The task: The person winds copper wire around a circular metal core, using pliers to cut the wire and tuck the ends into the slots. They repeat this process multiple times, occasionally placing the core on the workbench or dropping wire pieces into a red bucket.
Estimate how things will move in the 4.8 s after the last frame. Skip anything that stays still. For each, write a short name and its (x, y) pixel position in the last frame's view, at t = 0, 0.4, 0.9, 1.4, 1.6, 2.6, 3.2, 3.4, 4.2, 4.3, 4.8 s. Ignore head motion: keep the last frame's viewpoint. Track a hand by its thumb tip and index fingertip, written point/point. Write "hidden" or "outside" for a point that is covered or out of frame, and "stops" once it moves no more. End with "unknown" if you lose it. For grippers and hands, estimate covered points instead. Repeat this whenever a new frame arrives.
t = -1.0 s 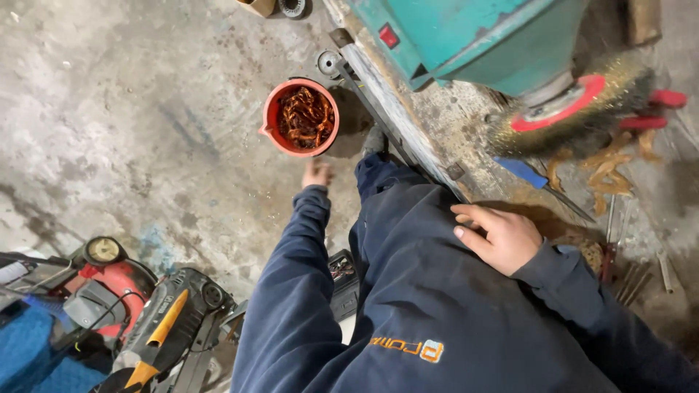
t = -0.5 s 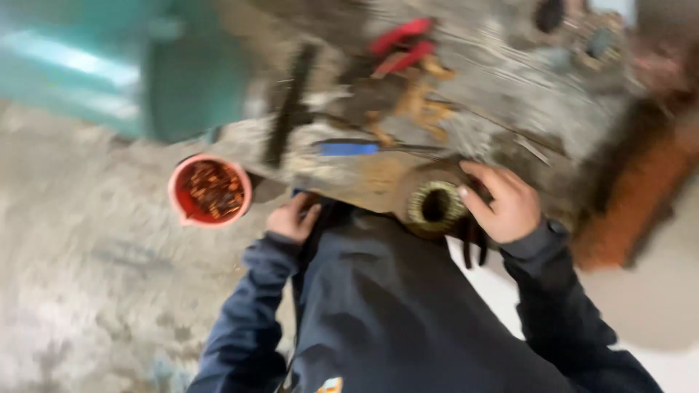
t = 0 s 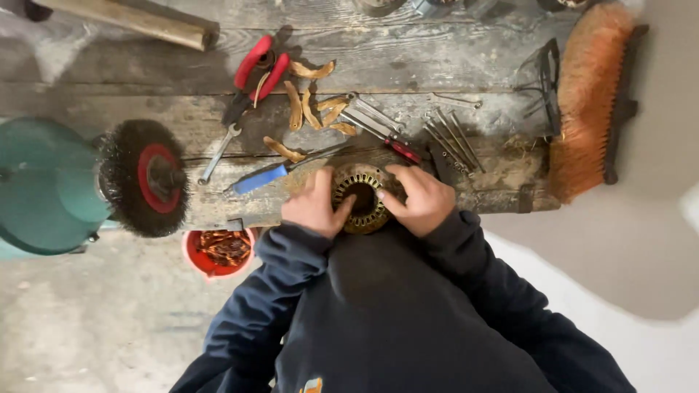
round metal stator core with yellow slots: (362, 200) (378, 195) (341, 171) (341, 171) (341, 171) (361, 187) (373, 187) (369, 184) outside outside outside
pliers with black and red handles: hidden hidden hidden (392, 196) (388, 196) (407, 180) (398, 182) (398, 173) (388, 182) stops
left hand: (351, 196)/(327, 170) (348, 189)/(333, 167) (316, 213)/(315, 205) (325, 248)/(325, 234) (321, 257)/(318, 246) (361, 222)/(364, 164) (367, 223)/(382, 157) (350, 219)/(371, 148) outside outside (273, 129)/(238, 95)
right hand: (379, 192)/(388, 168) (382, 187)/(390, 165) (385, 191)/(386, 177) (400, 181)/(400, 168) (397, 195)/(401, 176) (411, 203)/(423, 165) (401, 198)/(413, 161) (402, 196)/(413, 157) (401, 204)/(409, 165) (401, 203)/(410, 164) (366, 157)/(364, 125)

